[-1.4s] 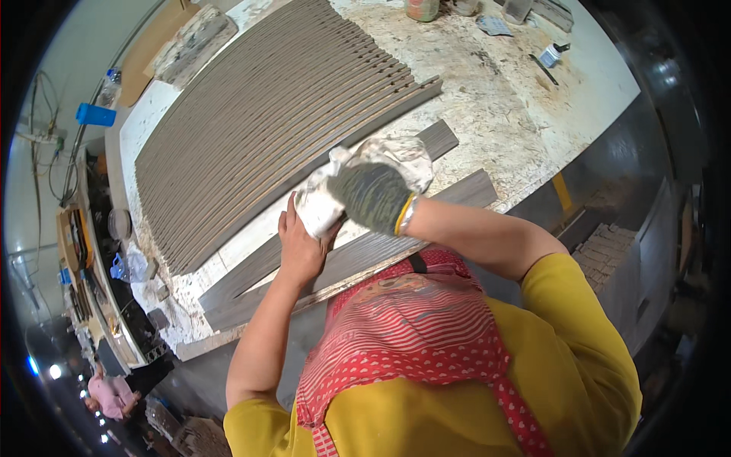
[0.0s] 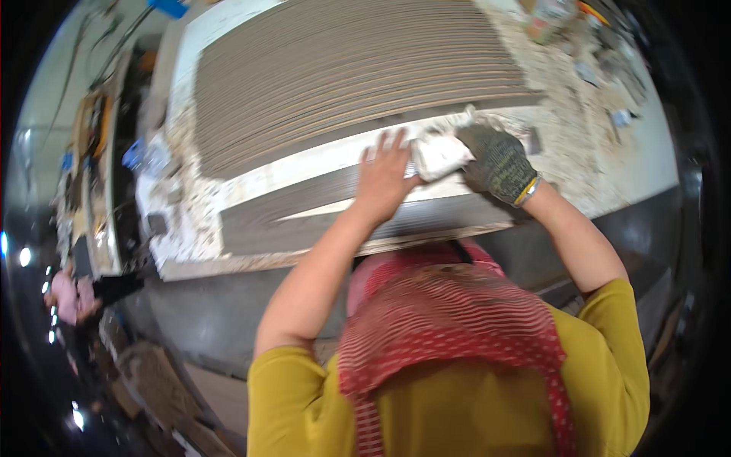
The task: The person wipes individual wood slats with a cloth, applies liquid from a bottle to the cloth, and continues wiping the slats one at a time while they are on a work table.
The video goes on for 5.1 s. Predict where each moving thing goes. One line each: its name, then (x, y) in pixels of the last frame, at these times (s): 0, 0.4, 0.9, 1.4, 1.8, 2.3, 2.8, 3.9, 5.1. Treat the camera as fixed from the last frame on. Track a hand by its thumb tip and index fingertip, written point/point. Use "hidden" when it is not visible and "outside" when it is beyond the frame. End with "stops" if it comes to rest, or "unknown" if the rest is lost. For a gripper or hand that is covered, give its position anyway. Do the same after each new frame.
stained white cloth: (455, 149) (509, 143) (488, 149) (378, 170) (258, 205) (429, 199) (364, 208) (226, 220) (504, 162)
gray wood-grain slat: (371, 179) (358, 179) (322, 191) (301, 196) (321, 186) (307, 196) (307, 196) (308, 194) (344, 184)
left hand: (421, 178)/(410, 142) (267, 212)/(246, 190) (238, 234)/(231, 214) (235, 244)/(230, 215) (237, 240)/(233, 212) (282, 265)/(281, 241) (282, 268)/(279, 243) (240, 233)/(234, 212) (229, 242)/(228, 216)
right hand: (470, 159)/(462, 130) (519, 154)/(514, 125) (500, 165)/(491, 131) (389, 173)/(387, 156) (260, 209)/(260, 201) (438, 217)/(436, 191) (369, 218)/(369, 206) (229, 230)/(226, 224) (498, 176)/(509, 149)

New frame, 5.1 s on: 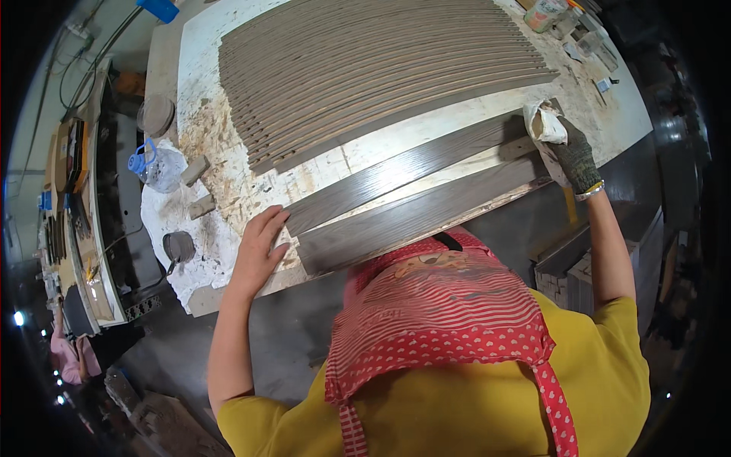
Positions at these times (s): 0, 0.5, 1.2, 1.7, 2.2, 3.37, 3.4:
stained white cloth: (546, 128) (506, 110) (324, 195) (322, 187) (425, 138) (568, 108) (563, 109)
gray wood-grain slat: (423, 160) (406, 143) (419, 147) (426, 148) (446, 140) (472, 166) (472, 166)
gray wood-grain slat: (411, 113) (411, 113) (411, 113) (411, 113) (411, 113) (426, 106) (421, 109)
left hand: (287, 246)/(286, 214) (275, 202)/(275, 190) (310, 216)/(297, 183) (299, 226)/(287, 196) (388, 196)/(380, 152) (417, 139)/(410, 103) (409, 141)/(403, 107)
right hand: (545, 139)/(547, 118) (509, 125)/(510, 95) (332, 203)/(330, 194) (331, 187)/(327, 182) (438, 153)/(428, 142) (565, 120)/(570, 112) (561, 119)/(564, 111)

